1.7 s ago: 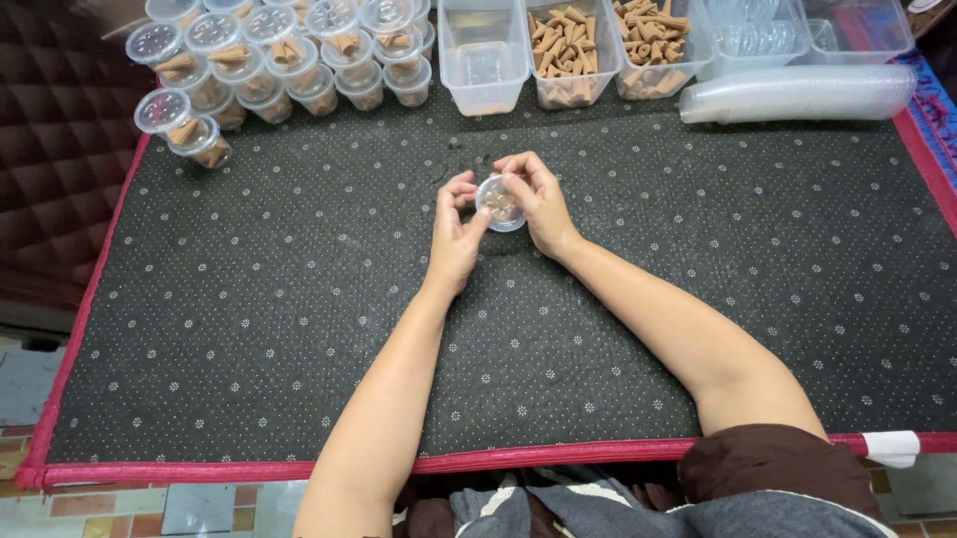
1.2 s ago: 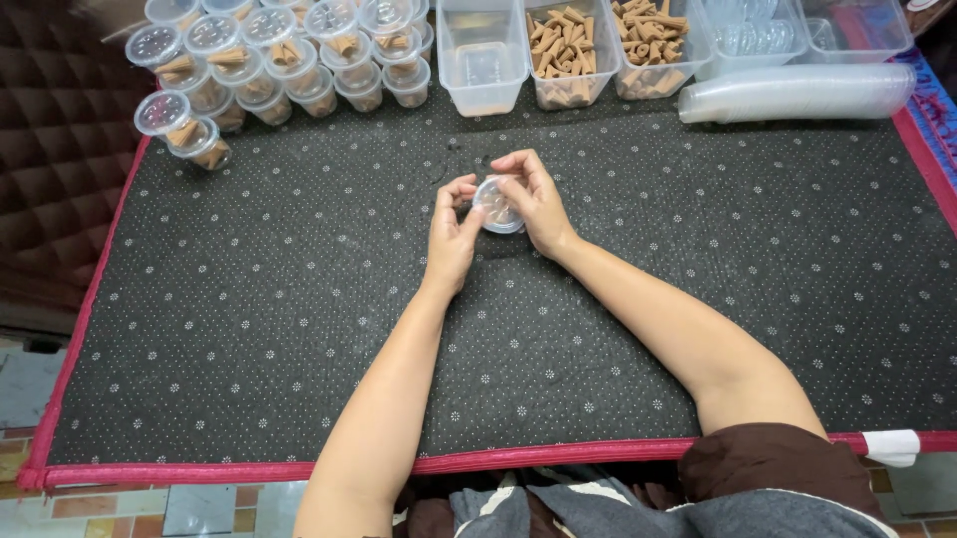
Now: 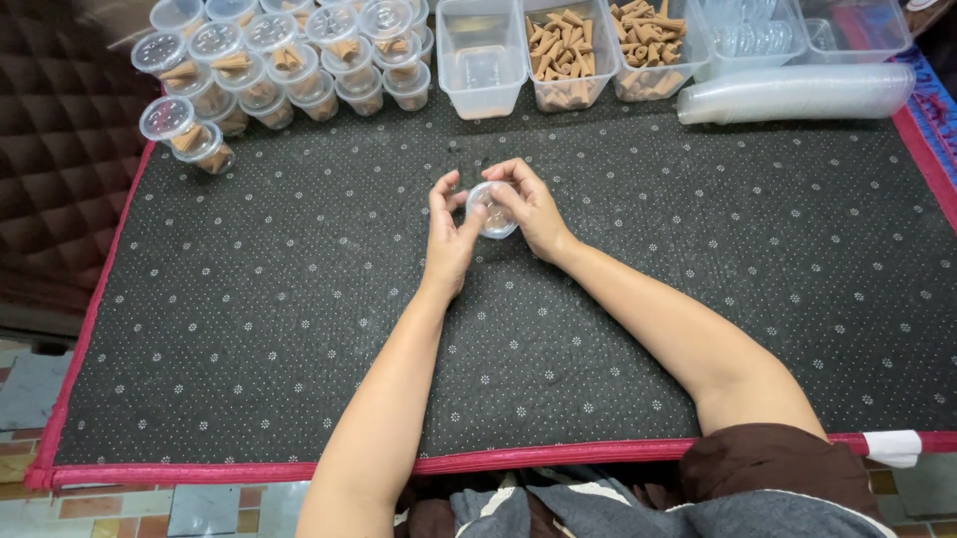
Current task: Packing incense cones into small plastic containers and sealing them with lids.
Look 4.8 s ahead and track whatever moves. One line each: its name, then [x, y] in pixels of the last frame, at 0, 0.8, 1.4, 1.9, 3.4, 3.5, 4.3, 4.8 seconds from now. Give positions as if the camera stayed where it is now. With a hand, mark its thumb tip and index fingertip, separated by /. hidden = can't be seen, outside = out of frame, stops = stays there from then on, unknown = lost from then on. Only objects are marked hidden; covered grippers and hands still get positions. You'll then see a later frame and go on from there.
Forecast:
lidded clear cup of incense cones: [492, 209] [428, 178] [269, 165] [169, 112] [149, 99] stops
small clear plastic cup: hidden hidden hidden hidden hidden hidden [704, 110] [658, 131]
left hand: [484, 210]/[460, 176] [406, 192]/[404, 188] [247, 191]/[245, 171] [161, 156]/[147, 128] [461, 193]/[460, 164] [509, 200]/[518, 167] [684, 136]/[704, 85] [642, 148]/[673, 96]
right hand: [491, 185]/[490, 179] [448, 180]/[447, 171] [297, 163]/[296, 156] [215, 126]/[201, 92] [528, 138]/[514, 147] [615, 108]/[598, 120] [742, 96]/[738, 88] [741, 96]/[740, 89]

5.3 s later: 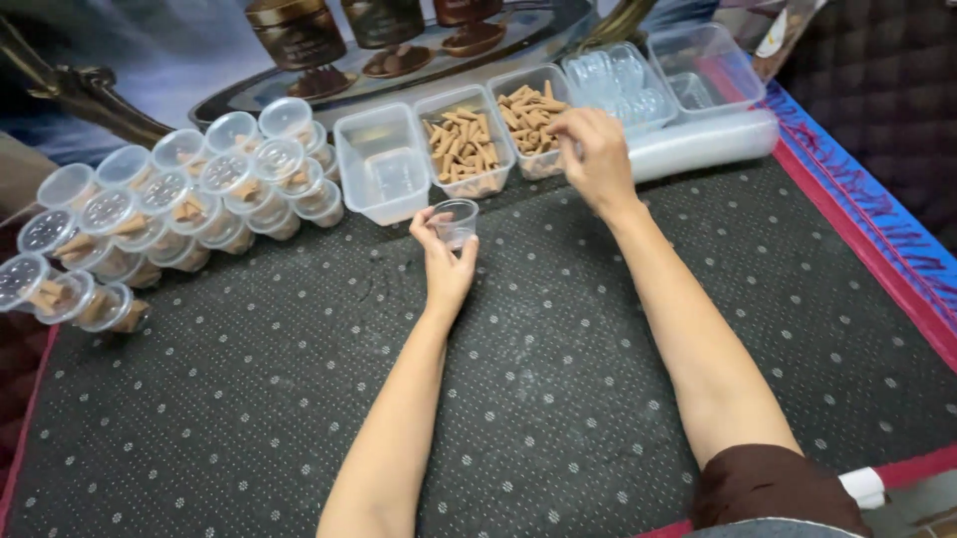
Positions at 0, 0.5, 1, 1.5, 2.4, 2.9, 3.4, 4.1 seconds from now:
brown incense cone: hidden hidden [455, 167] [451, 223] [454, 229] [457, 229] [450, 226] hidden
right hand: [558, 133]/[549, 135] [491, 141]/[486, 139] [462, 178]/[458, 177] [460, 228]/[460, 227] [450, 150]/[479, 169] [457, 153]/[478, 174] [467, 159]/[459, 155] [467, 224]/[470, 221]

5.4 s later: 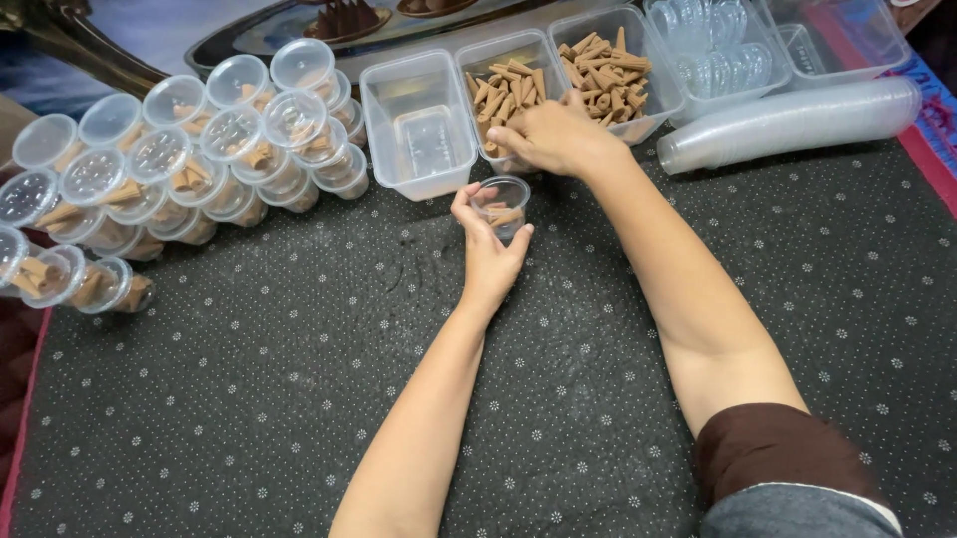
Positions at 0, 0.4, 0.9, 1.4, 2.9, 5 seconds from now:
brown incense cone: hidden [504, 135] [500, 174] [493, 203] hidden hidden
right hand: [484, 130]/[516, 162] [495, 135]/[518, 148] [507, 167]/[494, 171] [502, 210]/[484, 200] [501, 145]/[494, 139] outside

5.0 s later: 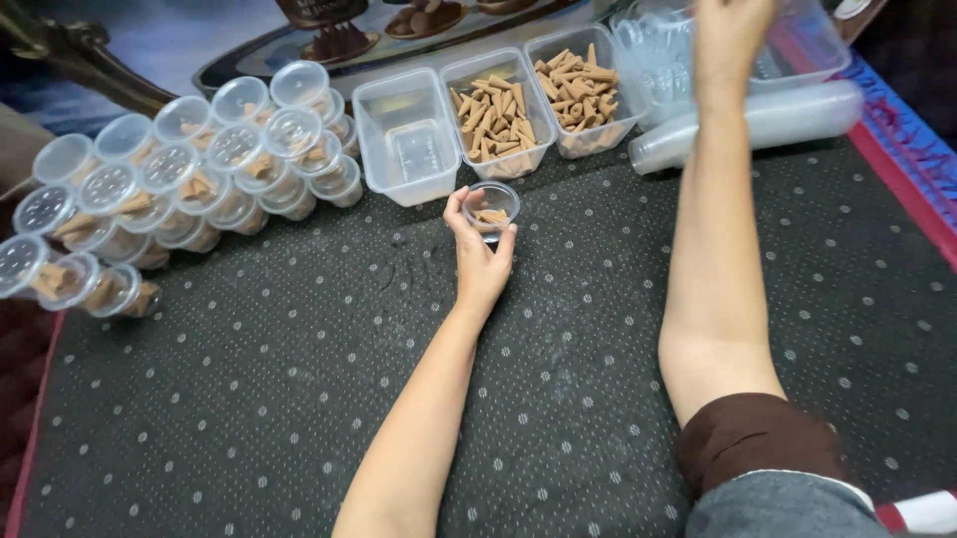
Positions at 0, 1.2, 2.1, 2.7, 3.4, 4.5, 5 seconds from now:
small clear plastic cup: [490, 211] [412, 296] [424, 293] [420, 296] [421, 307] stops
round clear plastic lid: hidden [409, 288] [427, 279] [419, 289] [420, 302] stops
left hand: [511, 230]/[464, 191] [443, 302]/[397, 270] [443, 310]/[412, 274] [443, 311]/[390, 267] [402, 296]/[410, 278] [386, 298]/[392, 282] [384, 296]/[398, 280]
right hand: [622, 8]/outside [423, 312]/[410, 296] [427, 275]/[432, 255] [430, 285]/[427, 260] [424, 286]/[421, 267] [421, 283]/[406, 263] [424, 284]/[410, 270]

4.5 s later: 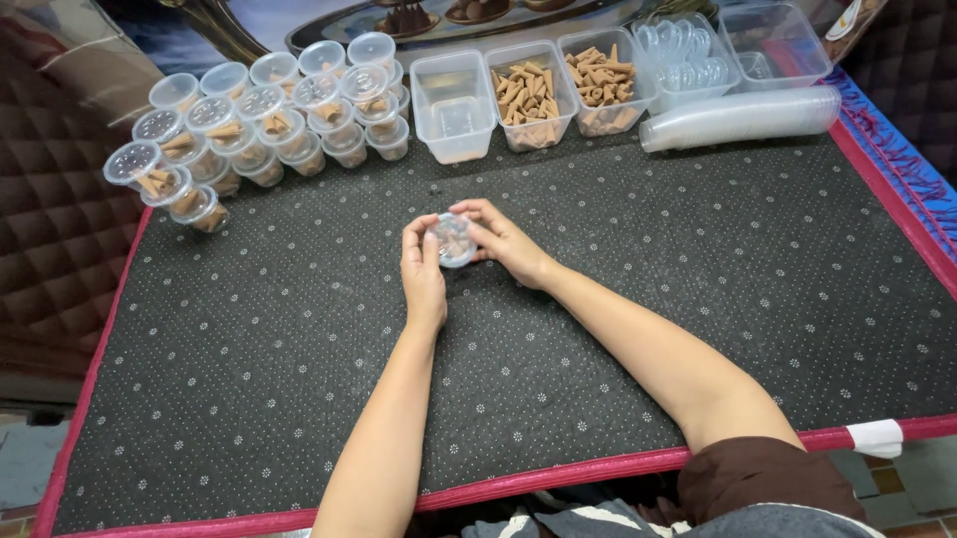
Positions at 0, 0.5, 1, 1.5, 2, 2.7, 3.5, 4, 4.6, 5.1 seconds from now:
small clear plastic cup: [453, 244] [454, 251] [460, 258] [466, 258] [467, 264] [474, 246] [470, 263] [472, 262] [479, 243] [480, 246]
round clear plastic lid: [453, 239] [454, 246] [460, 253] [466, 254] [467, 261] [474, 242] [470, 258] [472, 258] [479, 238] [480, 242]
left hand: [432, 234]/[437, 221] [429, 233]/[442, 222] [433, 233]/[448, 227] [441, 236]/[454, 230] [444, 236]/[454, 226] [461, 244]/[442, 230] [446, 238]/[448, 225] [451, 240]/[447, 226] [465, 245]/[449, 233] [464, 244]/[449, 232]
right hand: [462, 224]/[450, 208] [464, 227]/[452, 216] [463, 227]/[458, 221] [464, 230]/[465, 225] [462, 235]/[464, 230] [474, 219]/[475, 218] [463, 234]/[466, 231] [465, 230]/[468, 229] [480, 216]/[481, 214] [476, 219]/[478, 216]

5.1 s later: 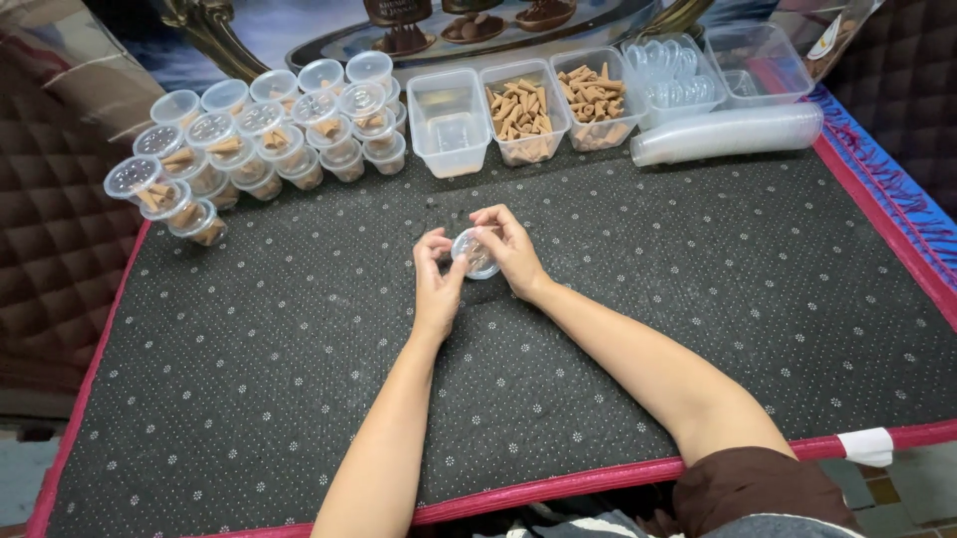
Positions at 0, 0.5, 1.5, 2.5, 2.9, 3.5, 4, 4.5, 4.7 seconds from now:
small clear plastic cup: [477, 256] [471, 258] [473, 264] [472, 271] [473, 263] [468, 277] [470, 275] [471, 269] [475, 262]
round clear plastic lid: [477, 251] [471, 254] [473, 260] [472, 266] [473, 259] [468, 273] [470, 271] [471, 265] [475, 257]
right hand: [473, 229]/[474, 226] [469, 233]/[471, 230] [468, 235]/[471, 235] [465, 242]/[469, 239] [471, 234]/[473, 234] [460, 247]/[465, 245] [459, 247]/[464, 245] [464, 242]/[467, 239] [470, 234]/[473, 234]

